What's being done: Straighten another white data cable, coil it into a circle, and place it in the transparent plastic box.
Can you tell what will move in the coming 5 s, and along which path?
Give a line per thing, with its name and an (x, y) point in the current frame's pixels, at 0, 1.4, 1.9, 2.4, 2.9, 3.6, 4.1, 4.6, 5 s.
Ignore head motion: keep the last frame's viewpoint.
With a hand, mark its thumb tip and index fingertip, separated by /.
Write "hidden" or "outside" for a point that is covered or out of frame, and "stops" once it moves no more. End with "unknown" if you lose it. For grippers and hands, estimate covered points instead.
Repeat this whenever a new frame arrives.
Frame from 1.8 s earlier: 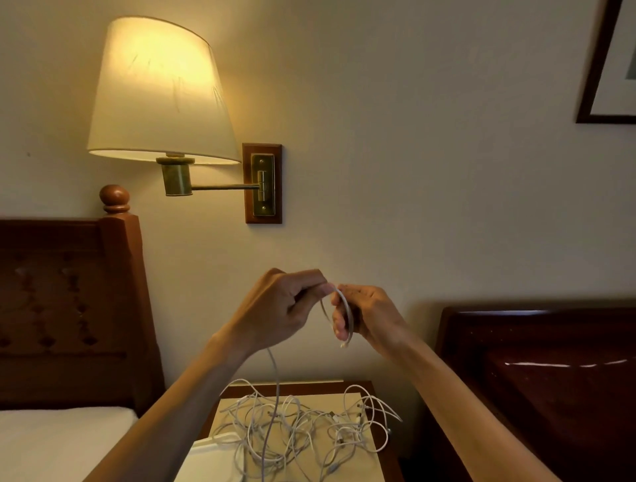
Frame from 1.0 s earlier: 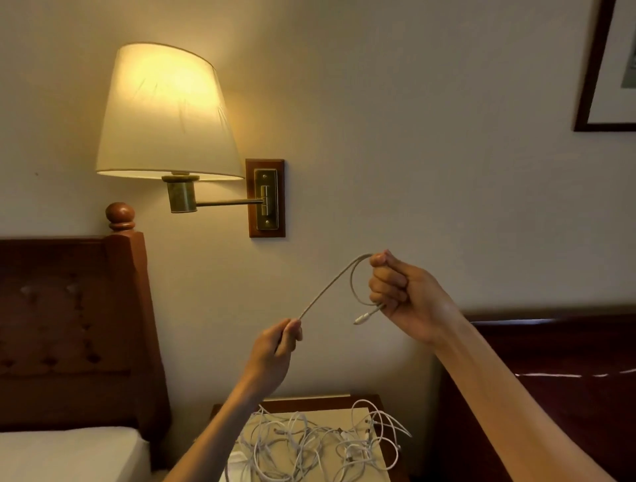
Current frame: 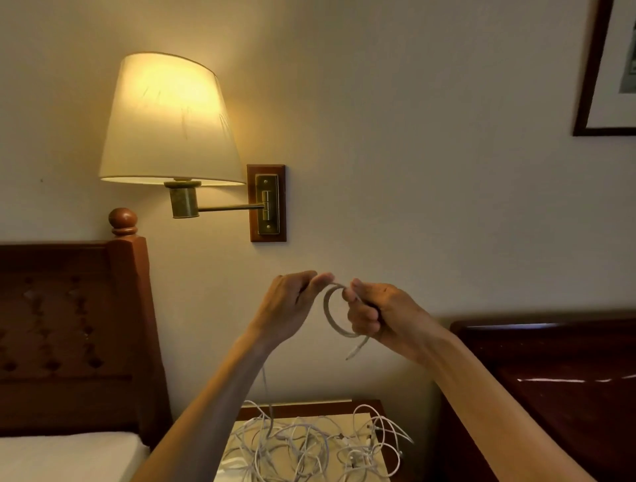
white data cable: (332, 311) (348, 286) (362, 299) (333, 315) (320, 279) (325, 294) (311, 312) (325, 283) (322, 308)
left hand: (331, 276)/(319, 302) (318, 277)/(322, 297) (362, 330)/(343, 356) (330, 291)/(315, 303) (296, 310)/(297, 337) (324, 297)/(317, 321) (308, 273)/(293, 291) (269, 330)/(268, 348) (323, 315)/(322, 335)
right hand: (353, 280)/(347, 302) (373, 254)/(376, 269) (351, 266)/(347, 286) (331, 288)/(324, 316) (345, 245)/(336, 259) (320, 277)/(315, 292) (319, 288)/(308, 308) (349, 252)/(343, 263) (319, 290)/(313, 310)

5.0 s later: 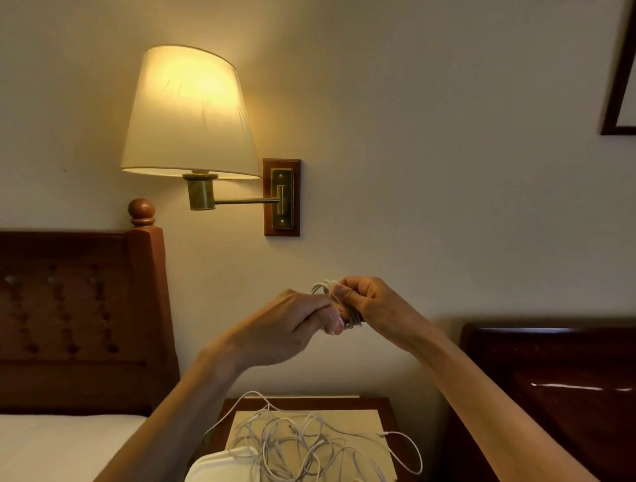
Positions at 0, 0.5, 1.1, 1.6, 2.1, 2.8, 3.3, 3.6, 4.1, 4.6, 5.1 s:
white data cable: (338, 303) (332, 325) (324, 326) (326, 322) (326, 314) (336, 314) (326, 329) (320, 324) (321, 318) (326, 315) (315, 310)
left hand: (339, 310)/(337, 330) (306, 304)/(313, 299) (309, 314)/(321, 319) (324, 319)/(326, 303) (321, 310)/(314, 284) (322, 305)/(316, 308) (306, 312)/(321, 325) (300, 290)/(305, 326) (301, 290)/(315, 316) (304, 290)/(320, 324) (289, 281)/(299, 315)
right hand: (335, 286)/(328, 305) (327, 289)/(323, 314) (327, 281)/(327, 306) (334, 275)/(332, 302) (327, 275)/(330, 299) (328, 290)/(326, 289) (326, 285)/(316, 304) (330, 285)/(318, 294) (341, 306)/(335, 308) (328, 307)/(338, 302) (339, 315)/(339, 304)

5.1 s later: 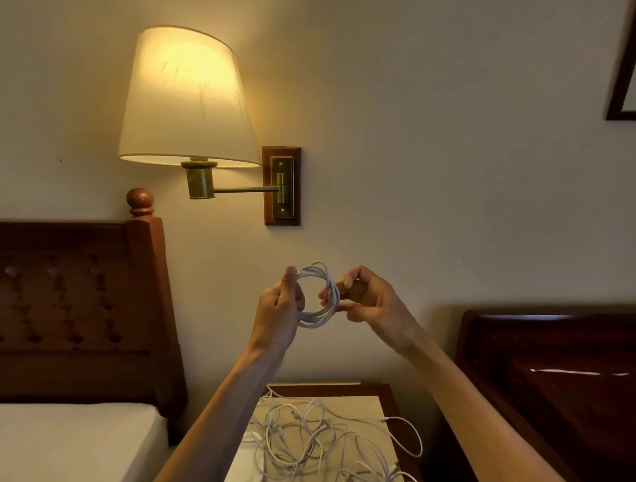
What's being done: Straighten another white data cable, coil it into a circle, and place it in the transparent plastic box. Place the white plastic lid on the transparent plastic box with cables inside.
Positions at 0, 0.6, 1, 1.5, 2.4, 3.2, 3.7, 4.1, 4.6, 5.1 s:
white data cable: (318, 296) (324, 303) (335, 307) (358, 363) outside outside outside stops
white plastic lid: (233, 460) (233, 460) (233, 460) (233, 460) (233, 460) (233, 460) (233, 460) (225, 463) (224, 447) (259, 417)
left hand: (291, 268)/(302, 302) (296, 274)/(304, 306) (324, 320)/(326, 307) (332, 411)/(316, 383) outside outside (239, 458)/(237, 455) (194, 471)/(192, 466) (202, 443)/(193, 435) (237, 400)/(240, 387)
right hand: (341, 302)/(342, 291) (342, 310)/(333, 291) (349, 311)/(343, 304) (372, 358)/(367, 347) outside outside (285, 463)/(278, 470) (256, 470)/(258, 469) (252, 459)/(255, 457) (243, 468)/(272, 393)

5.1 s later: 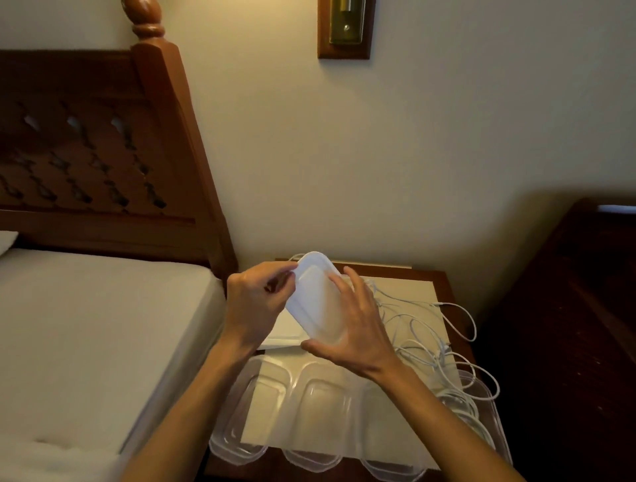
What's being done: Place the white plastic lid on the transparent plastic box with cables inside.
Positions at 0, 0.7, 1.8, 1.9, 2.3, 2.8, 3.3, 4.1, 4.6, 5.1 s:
white plastic lid: (317, 296) (494, 457) (473, 413) (468, 413) (471, 415) (464, 415) (471, 426) (473, 429) stops
left hand: (290, 275)/(293, 262) (416, 429)/(408, 406) (413, 431)/(403, 416) (416, 426)/(406, 412) (465, 419)/(452, 385) (460, 417)/(448, 390) (466, 431)/(447, 393) (481, 430)/(445, 378) (484, 434)/(449, 381) (471, 425)/(449, 382)
right hand: (300, 340)/(329, 272) (459, 479)/(509, 439) (451, 409)/(490, 393) (461, 410)/(487, 389) (488, 417)/(479, 383) (469, 409)/(483, 374) (486, 415)/(478, 384) (478, 417)/(477, 377) (479, 417)/(474, 380) (482, 417)/(481, 378)

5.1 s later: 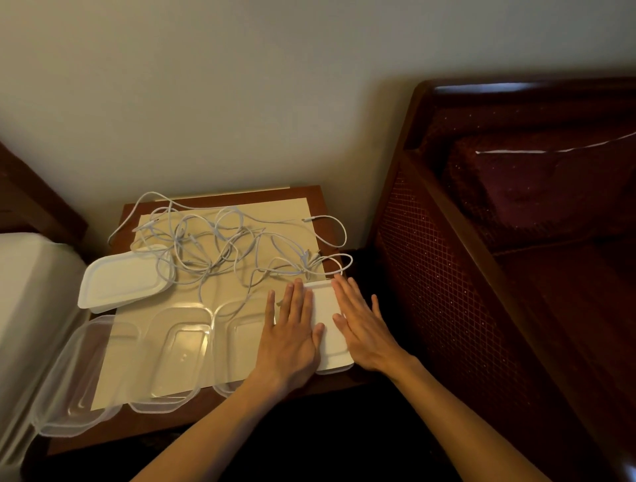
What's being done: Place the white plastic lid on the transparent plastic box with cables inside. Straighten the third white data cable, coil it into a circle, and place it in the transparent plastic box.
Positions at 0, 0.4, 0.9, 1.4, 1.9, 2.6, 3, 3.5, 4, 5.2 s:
white plastic lid: (328, 324) (325, 327) (323, 329) (310, 330) (297, 318) stops
white data cable: hidden hidden hidden hidden hidden (251, 187) (238, 160) (263, 233) (263, 238) (249, 156)
left hand: (322, 321)/(307, 289) (311, 313)/(289, 281) (312, 314)/(290, 280) (268, 326)/(258, 301) (245, 252)/(250, 247) (229, 183)/(235, 184) (197, 150)/(202, 146) (232, 230)/(217, 197) (239, 269)/(254, 258) (217, 158)/(224, 162)
right hand: (335, 311)/(334, 278) (354, 288)/(352, 296) (351, 290)/(352, 291) (311, 328)/(305, 305) (295, 230)/(293, 234) (277, 192)/(269, 201) (278, 201)/(267, 205) (296, 254)/(314, 246) (282, 222)/(288, 252) (272, 173)/(272, 190)

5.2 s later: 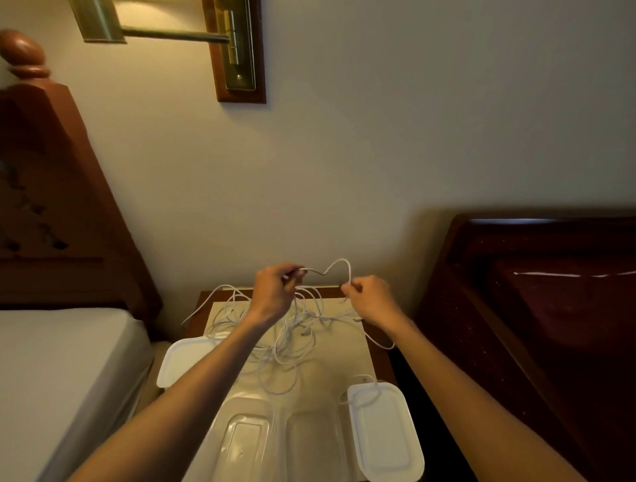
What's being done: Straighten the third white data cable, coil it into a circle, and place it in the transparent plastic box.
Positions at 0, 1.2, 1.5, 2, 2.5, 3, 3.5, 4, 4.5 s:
white data cable: (328, 268) (279, 238) (279, 236) (288, 263) (305, 257) (298, 179) (279, 69) (311, 205) (321, 190)
left hand: (304, 270)/(308, 272) (280, 209)/(289, 216) (281, 187)/(288, 187) (277, 331)/(282, 326) (294, 329)/(292, 316) (279, 207)/(276, 169) (238, 21)/(250, 31) (248, 228)/(254, 235) (316, 200)/(303, 143)
right hand: (344, 283)/(342, 296) (300, 280)/(306, 266) (273, 270)/(274, 279) (298, 225)/(291, 238) (304, 221)/(296, 228) (309, 169)/(301, 187) (334, 161)/(336, 194) (374, 164)/(370, 179) (357, 147)/(339, 171)

